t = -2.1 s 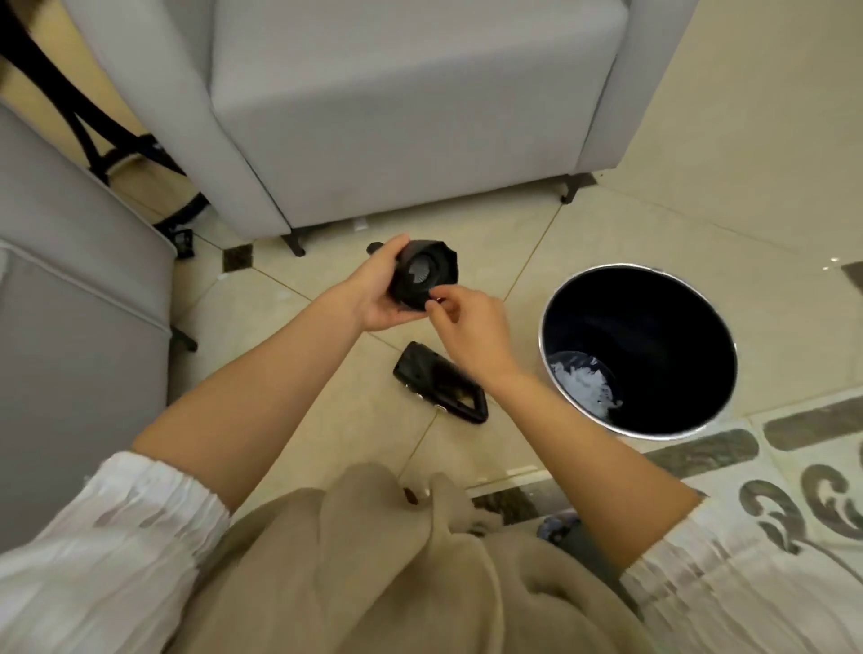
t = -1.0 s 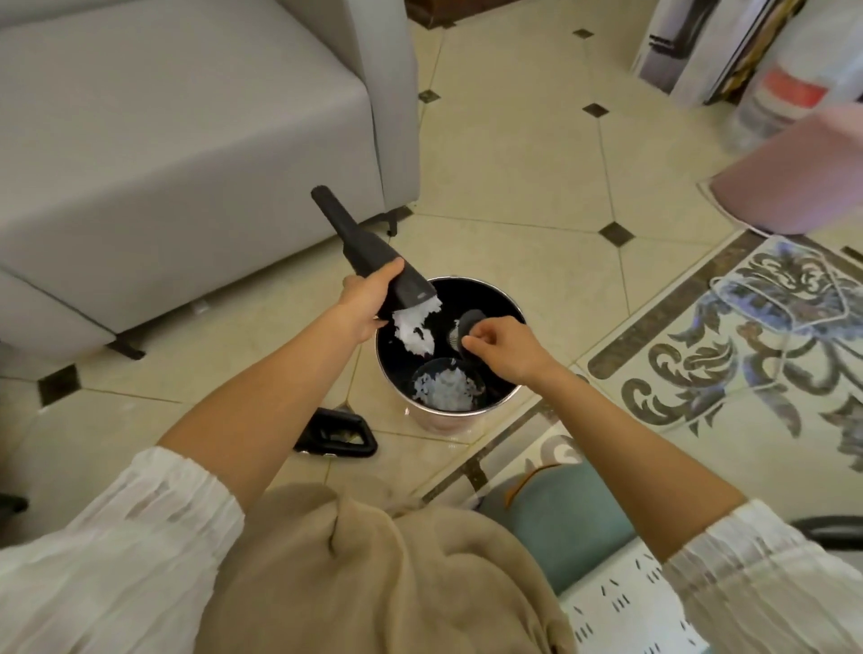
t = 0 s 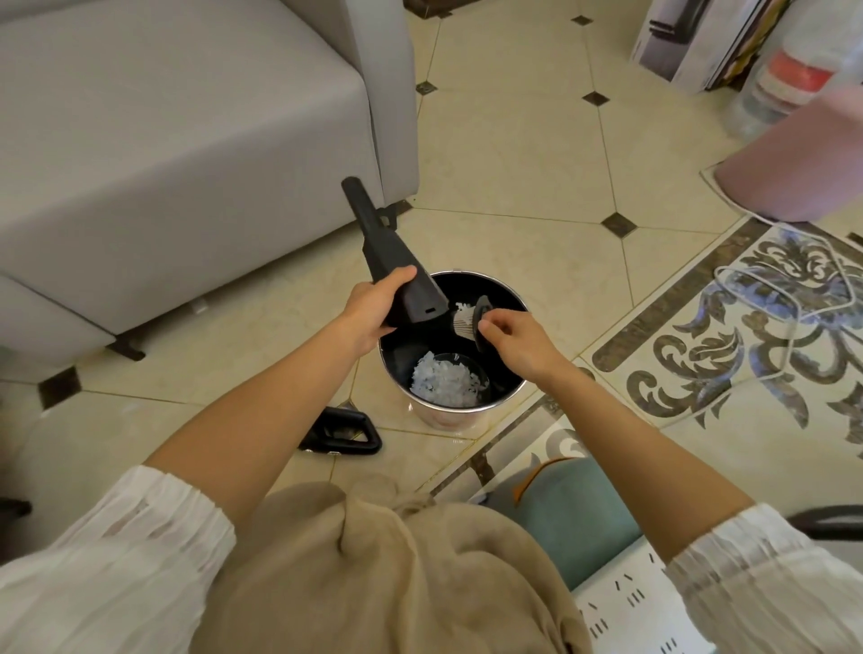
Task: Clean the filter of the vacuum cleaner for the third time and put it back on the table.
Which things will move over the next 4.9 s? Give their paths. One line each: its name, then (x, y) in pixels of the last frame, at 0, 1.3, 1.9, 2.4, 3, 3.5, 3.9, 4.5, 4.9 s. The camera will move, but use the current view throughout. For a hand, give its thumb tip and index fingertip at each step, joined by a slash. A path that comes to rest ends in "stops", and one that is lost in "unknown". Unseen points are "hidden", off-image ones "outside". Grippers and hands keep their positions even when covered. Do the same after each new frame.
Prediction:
black vacuum dust cup with nozzle: (395, 260) (397, 256) (378, 260) (390, 284) (362, 291) (283, 295) (200, 309) (152, 333) (156, 327)
round pleated vacuum filter: (475, 321) (477, 326) (482, 317) (460, 317) (388, 284) (299, 284) (215, 307) (155, 328) (154, 324)
left hand: (414, 270)/(408, 282) (432, 275)/(412, 275) (416, 279)/(383, 280) (404, 269)/(405, 285) (353, 267)/(377, 289) (267, 274)/(304, 290) (176, 303)/(218, 300) (131, 321)/(187, 313) (140, 317)/(191, 314)
right hand: (482, 322)/(485, 343) (479, 316)/(478, 337) (492, 308)/(490, 322) (469, 306)/(466, 321) (393, 275)/(386, 291) (291, 276)/(289, 304) (213, 293)/(207, 314) (147, 324)/(140, 353) (146, 312)/(145, 347)

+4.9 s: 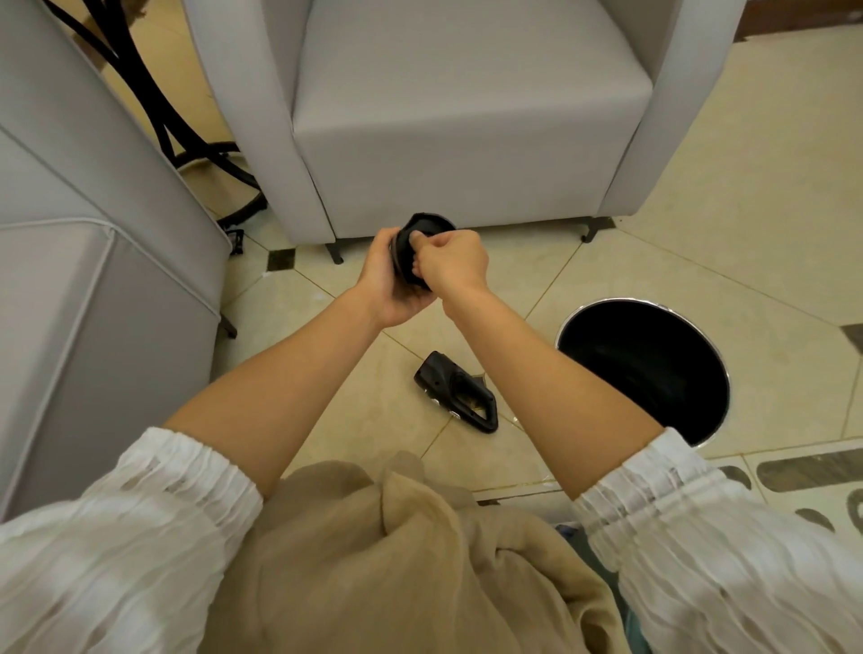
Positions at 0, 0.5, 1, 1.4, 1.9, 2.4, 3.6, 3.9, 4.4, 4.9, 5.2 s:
black vacuum dust cup with nozzle: (411, 245) (381, 241) (373, 243) (374, 239) (388, 241) (388, 236) (385, 219) (375, 226) (385, 232) stops
round pleated vacuum filter: (419, 243) (388, 239) (376, 246) (380, 242) (397, 247) (389, 245) (391, 221) (384, 223) (382, 244) stops
left hand: (405, 233)/(439, 246) (386, 226)/(412, 243) (375, 227)/(404, 250) (372, 223)/(410, 252) (385, 225)/(419, 260) (381, 217)/(419, 258) (381, 222)/(413, 228) (382, 227)/(408, 237) (392, 234)/(413, 253) (388, 234)/(411, 262) (391, 231)/(417, 272)
right hand: (416, 231)/(408, 257) (384, 229)/(382, 253) (388, 228)/(381, 254) (394, 229)/(399, 208) (378, 244)/(407, 220) (401, 226)/(419, 210) (384, 212)/(376, 231) (385, 228)/(398, 250) (385, 249)/(399, 262) (385, 224)/(400, 232) (364, 233)/(388, 211)

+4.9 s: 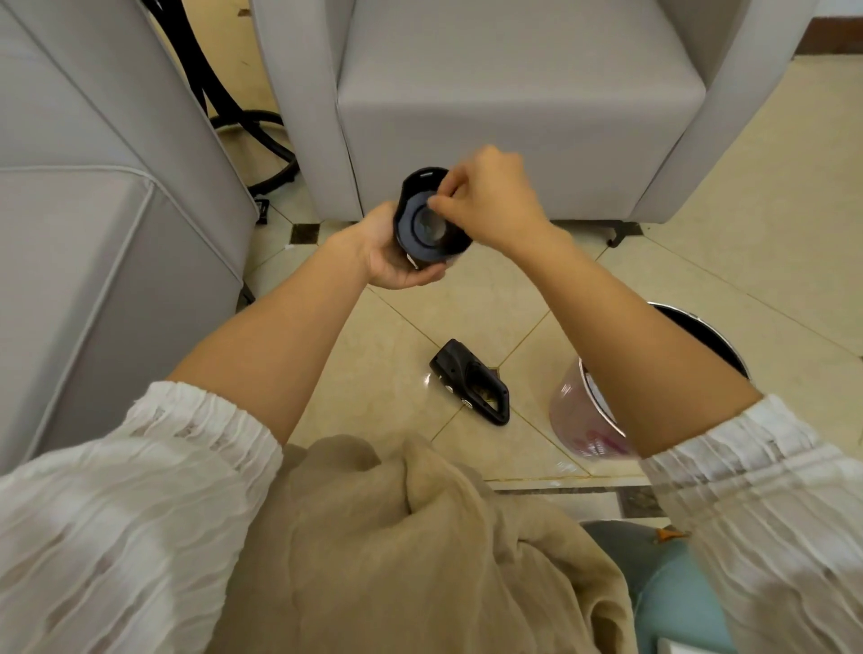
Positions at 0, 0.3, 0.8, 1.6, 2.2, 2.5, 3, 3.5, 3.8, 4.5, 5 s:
black vacuum dust cup with nozzle: (426, 214) (430, 214) (444, 218) (396, 234) (384, 300) (384, 317) (347, 261) (345, 230) (362, 209) (364, 225) (331, 137)
round pleated vacuum filter: (427, 225) (431, 226) (445, 228) (398, 234) (392, 302) (387, 321) (363, 269) (362, 242) hidden hidden hidden
black vacuum motor body with handle: (469, 382) (469, 382) (469, 382) (469, 382) (459, 374) (461, 374) (428, 295) (431, 278) (447, 283) (431, 295) (395, 183)
left hand: (432, 212)/(451, 243) (436, 209)/(457, 253) (430, 216)/(454, 248) (379, 195)/(401, 214) (372, 274)/(383, 285) (376, 286)/(391, 302) (336, 231)/(349, 245) (331, 205)/(353, 220) (344, 187)/(368, 201) (363, 199)/(362, 223) (328, 100)/(332, 136)
right hand: (434, 201)/(447, 211) (412, 207)/(436, 189) (439, 198)/(449, 198) (403, 255)/(411, 240) (459, 388)/(474, 386) (454, 397)/(465, 399) (431, 297)/(432, 314) (426, 278)/(430, 302) (437, 285)/(445, 302) (413, 278)/(430, 312) (368, 157)/(386, 202)

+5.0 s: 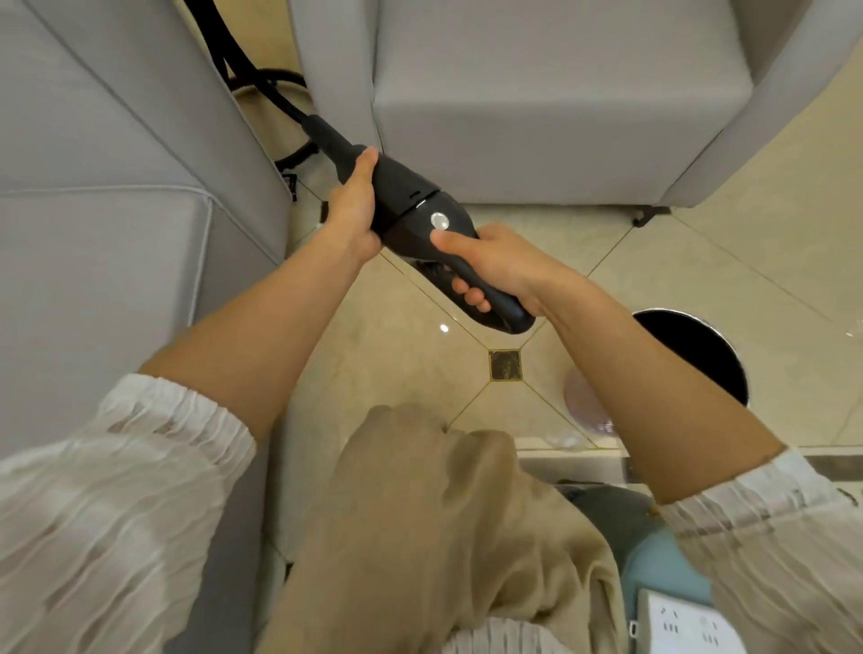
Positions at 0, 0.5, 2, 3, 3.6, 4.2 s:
black vacuum dust cup with nozzle: (386, 185) outside hidden outside hidden hidden
black vacuum motor body with handle: (453, 259) hidden hidden outside hidden hidden
left hand: (384, 154)/(385, 180) outside unknown

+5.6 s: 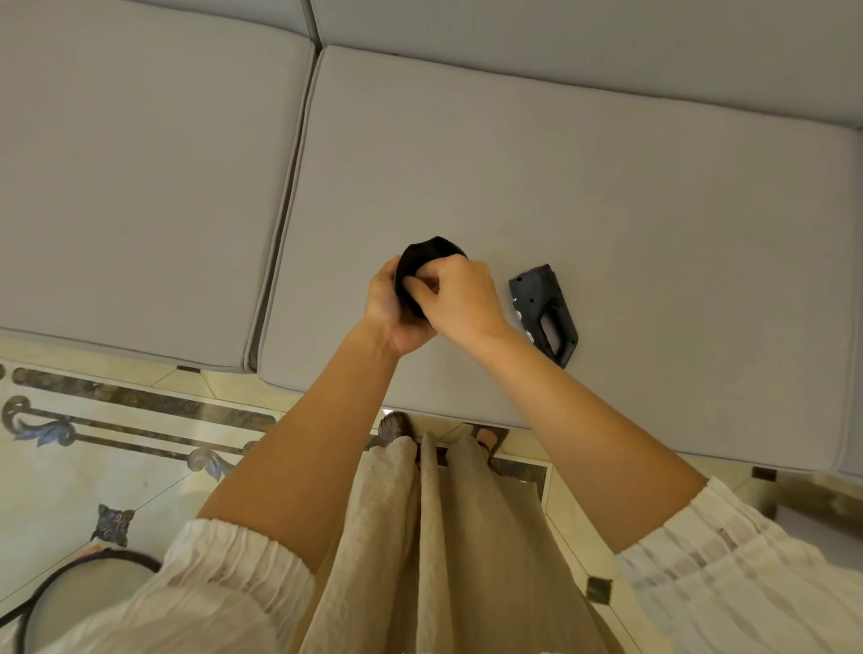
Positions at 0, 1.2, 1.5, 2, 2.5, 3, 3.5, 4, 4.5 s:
black vacuum dust cup with nozzle: (422, 270) (398, 273) (400, 290) (438, 284) (473, 267) (493, 275) (484, 259) (487, 266) (417, 232)
round pleated vacuum filter: (422, 281) (399, 283) (401, 298) (441, 287) (471, 271) (491, 278) (490, 262) (487, 267) hidden
black vacuum motor body with handle: (543, 314) (543, 314) (543, 314) (543, 314) (543, 314) (543, 314) (543, 314) (553, 299) (580, 259)
left hand: (407, 264)/(446, 266) (392, 266)/(421, 269) (400, 281)/(424, 290) (433, 269)/(456, 278) (477, 252)/(498, 265) (490, 259)/(512, 269) (493, 247)/(518, 262) (486, 253)/(512, 263) (404, 209)/(418, 223)
right hand: (410, 277)/(407, 289) (389, 282)/(389, 290) (400, 296)/(401, 297) (439, 301)/(446, 277) (517, 258)/(508, 256) (509, 271)/(511, 268) (563, 273)/(547, 280) (522, 350)/(540, 325) (536, 258)/(533, 300)

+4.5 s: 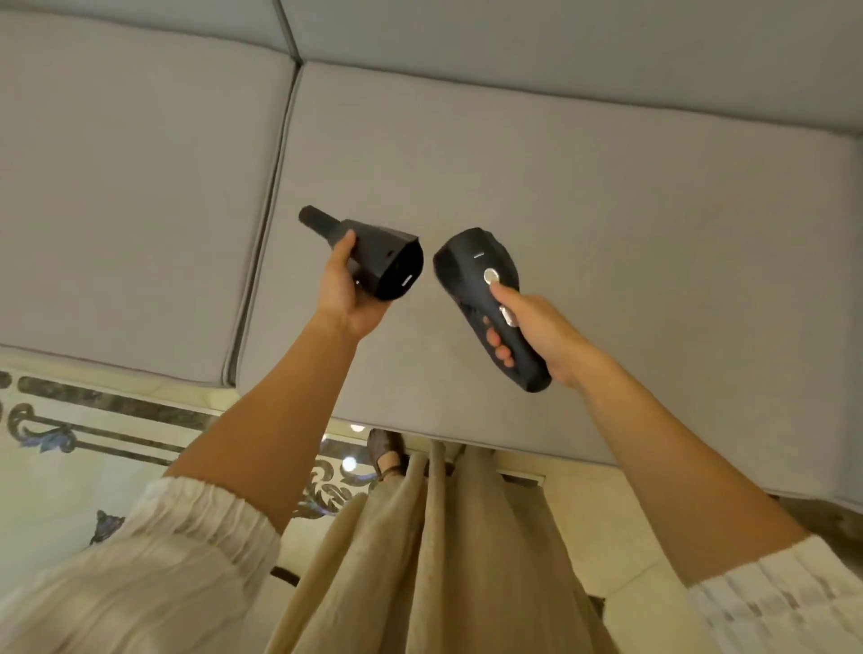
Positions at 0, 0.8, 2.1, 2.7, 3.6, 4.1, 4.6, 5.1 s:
black vacuum dust cup with nozzle: (376, 255) (305, 252) (317, 261) (366, 305) (377, 303) (365, 291) (356, 303) (353, 295)
black vacuum motor body with handle: (491, 303) (331, 342) (344, 347) (478, 319) (454, 336) stops
left hand: (359, 234)/(379, 245) (305, 232)/(328, 246) (335, 244)/(344, 265) (355, 290)/(379, 292) (371, 266)/(404, 296) (344, 279)/(387, 287) (348, 288)/(387, 289) (344, 272)/(384, 283)
right hand: (486, 285)/(484, 327) (338, 293)/(354, 351) (328, 330)/(352, 349) (470, 340)/(488, 333) (366, 312)/(375, 320) (362, 292)/(359, 311) (351, 291)/(347, 310) (349, 301)/(348, 318)

